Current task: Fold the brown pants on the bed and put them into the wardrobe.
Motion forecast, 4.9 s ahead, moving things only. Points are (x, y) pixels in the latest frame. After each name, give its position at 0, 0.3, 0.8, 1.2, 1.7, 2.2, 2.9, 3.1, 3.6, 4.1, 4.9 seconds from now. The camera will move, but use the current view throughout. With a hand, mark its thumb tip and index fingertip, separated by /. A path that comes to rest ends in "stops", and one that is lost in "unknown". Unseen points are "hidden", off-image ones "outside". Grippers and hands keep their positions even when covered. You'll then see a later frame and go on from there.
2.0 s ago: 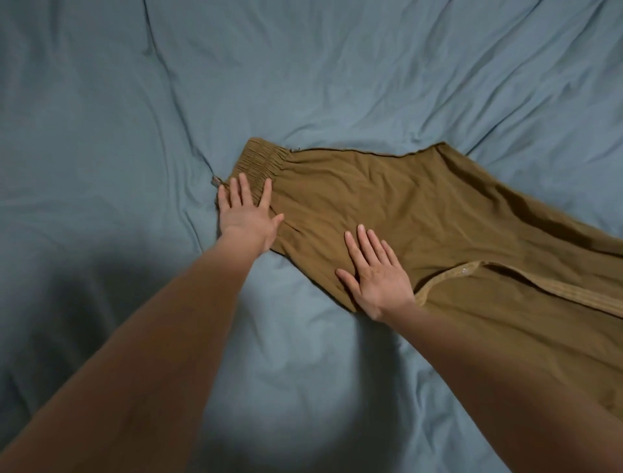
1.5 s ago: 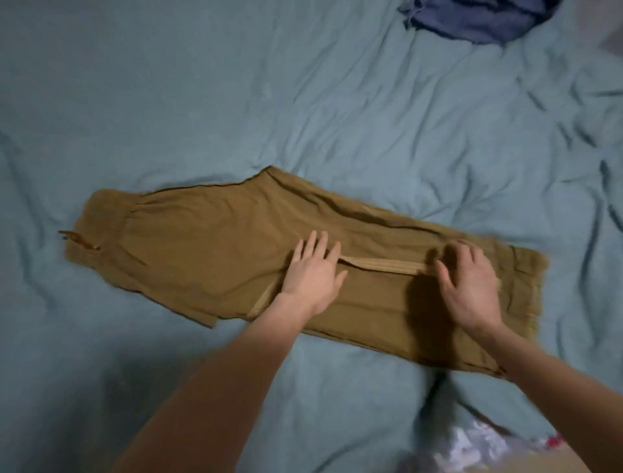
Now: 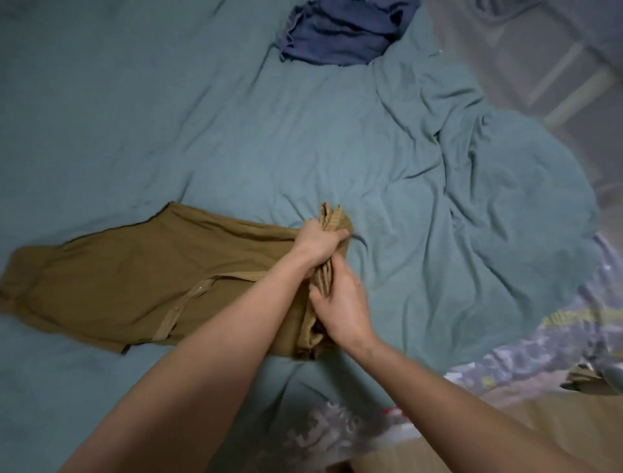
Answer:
brown pants: (190, 278) (168, 278) (118, 277) (135, 276) (134, 280) (119, 284) (113, 282) (114, 281) (114, 275) (114, 275) (121, 279)
left hand: (349, 228)/(343, 233) (207, 216)/(213, 223) (47, 222)/(60, 224) (33, 229)/(42, 238) (15, 259)/(21, 262) (132, 224)/(136, 205) (145, 222)/(148, 224) (156, 219)/(157, 222) (146, 279)/(148, 258) (40, 261)/(10, 258) (32, 255)/(26, 271)
right hand: (312, 286)/(322, 249) (189, 306)/(193, 252) (10, 313)/(14, 283) outside/(13, 281) (56, 257)/(66, 236) (189, 212)/(188, 205) (177, 221)/(194, 217) (191, 213)/(197, 214) (140, 306)/(154, 281) (90, 279)/(106, 254) (76, 270)/(101, 251)

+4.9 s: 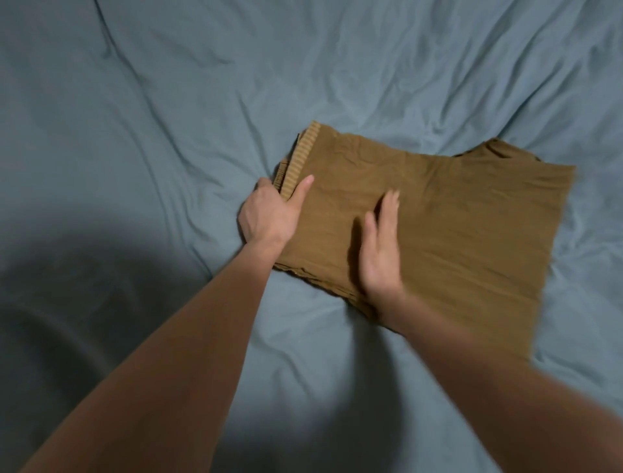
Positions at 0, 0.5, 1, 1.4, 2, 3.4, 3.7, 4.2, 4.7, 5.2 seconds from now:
brown pants: (414, 239) (415, 248) (484, 255) (464, 257) (465, 257) (445, 230) (438, 229) (532, 256) hidden hidden
left hand: (309, 174)/(273, 191) (328, 181)/(295, 188) (560, 215)/(518, 198) (502, 255)/(493, 224) (510, 258)/(466, 207) (442, 241)/(350, 262) (467, 246)/(404, 274) (565, 275)/(462, 261) unknown
right hand: (370, 213)/(392, 192) (376, 274)/(376, 259) outside/(563, 182) (509, 222)/(530, 207) (523, 203)/(549, 179) (479, 211)/(527, 168) (485, 208)/(516, 212) outside unknown

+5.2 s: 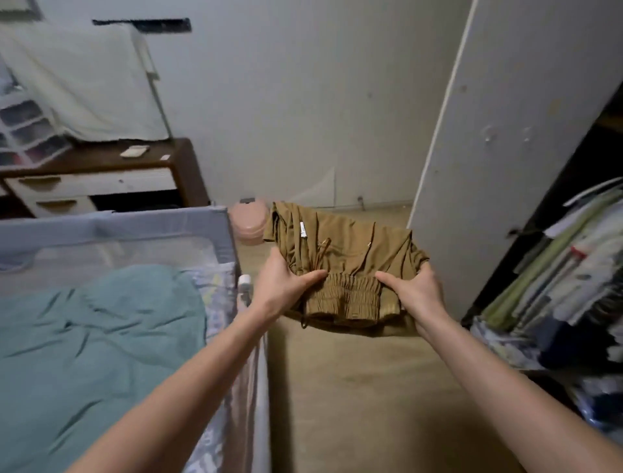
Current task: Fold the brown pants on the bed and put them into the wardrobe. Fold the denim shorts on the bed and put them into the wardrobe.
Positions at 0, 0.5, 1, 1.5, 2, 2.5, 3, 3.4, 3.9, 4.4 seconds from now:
brown pants: (346, 268) (618, 169) outside outside outside outside outside outside outside hidden
left hand: (327, 273)/(293, 253) (599, 160)/(566, 134) outside outside outside outside outside outside (610, 105)/(606, 104) (339, 183)/(332, 180)
right hand: (370, 270)/(408, 261) outside outside outside outside outside outside outside outside (376, 168)/(375, 166)

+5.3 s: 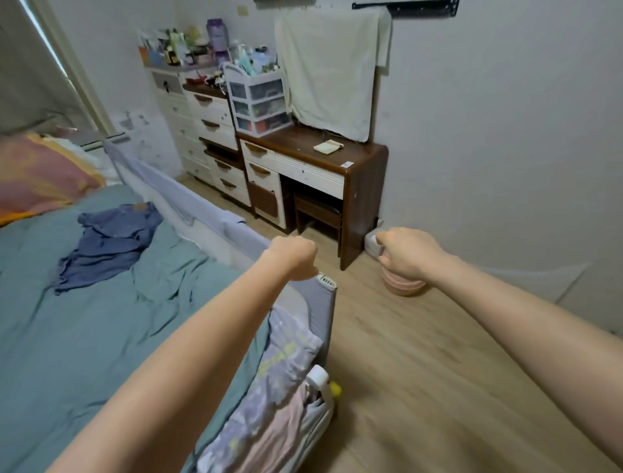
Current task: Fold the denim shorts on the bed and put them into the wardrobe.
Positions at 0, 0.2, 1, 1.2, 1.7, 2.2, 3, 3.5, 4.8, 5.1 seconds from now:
blue denim shorts: (109, 242) (109, 242) (109, 242) (109, 242) (109, 242) (109, 242) (104, 214) (136, 199) outside outside
left hand: (316, 265)/(308, 256) (335, 238)/(325, 231) (257, 173)/(252, 177) (218, 178)/(205, 180) (134, 191)/(121, 195) (92, 210)/(85, 218) (50, 203)/(56, 216) (126, 169)/(121, 180) outside unknown
right hand: (380, 252)/(382, 245) (384, 221)/(386, 219) (285, 156)/(281, 156) (239, 156)/(233, 155) (155, 163)/(152, 163) (97, 194)/(95, 197) (64, 204)/(62, 209) (118, 169)/(120, 171) (351, 465)/outside outside

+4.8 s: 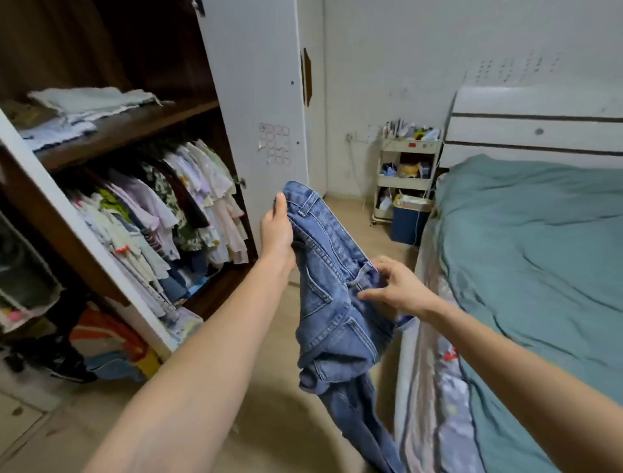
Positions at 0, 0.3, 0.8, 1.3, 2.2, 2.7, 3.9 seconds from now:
blue denim shorts: (339, 322) (299, 284) (315, 254) (361, 262) (355, 285) (336, 267) outside
left hand: (282, 194)/(296, 201) (272, 159)/(291, 176) (310, 181)/(307, 181) (325, 207)/(329, 214) (326, 221)/(336, 224) (327, 212)/(326, 211) outside
right hand: (357, 298)/(365, 290) (347, 292)/(358, 282) (368, 213)/(378, 199) (381, 216)/(393, 210) (377, 234)/(378, 231) (370, 234)/(371, 235) outside

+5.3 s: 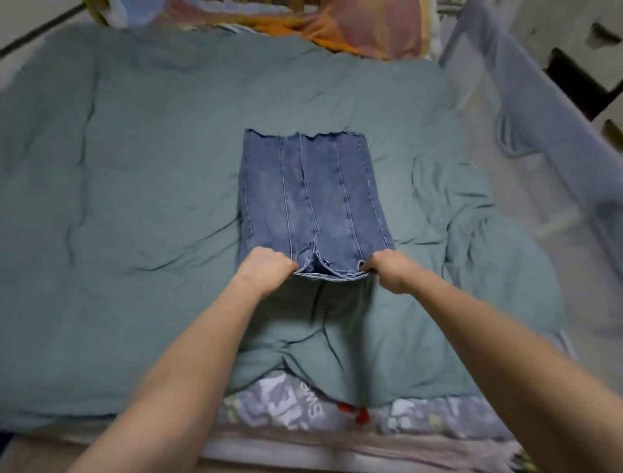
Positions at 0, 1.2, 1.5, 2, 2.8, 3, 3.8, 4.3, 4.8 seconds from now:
blue denim shorts: (311, 205) (334, 237) (334, 237) (334, 237) (328, 220) (327, 219) (325, 213) stops
left hand: (286, 266)/(286, 268) (240, 188)/(231, 184) (242, 169)/(232, 171) (245, 143)/(233, 138) (244, 130)/(245, 129) (249, 133)/(252, 136) (240, 125)/(245, 121) (240, 122)/(246, 116) (234, 132)/(246, 133)
right hand: (383, 269)/(356, 268) (286, 175)/(288, 171) (276, 164)/(281, 159) (264, 149)/(270, 140) (278, 145)/(282, 141) (278, 147)/(282, 144) (276, 138)/(281, 139) stops

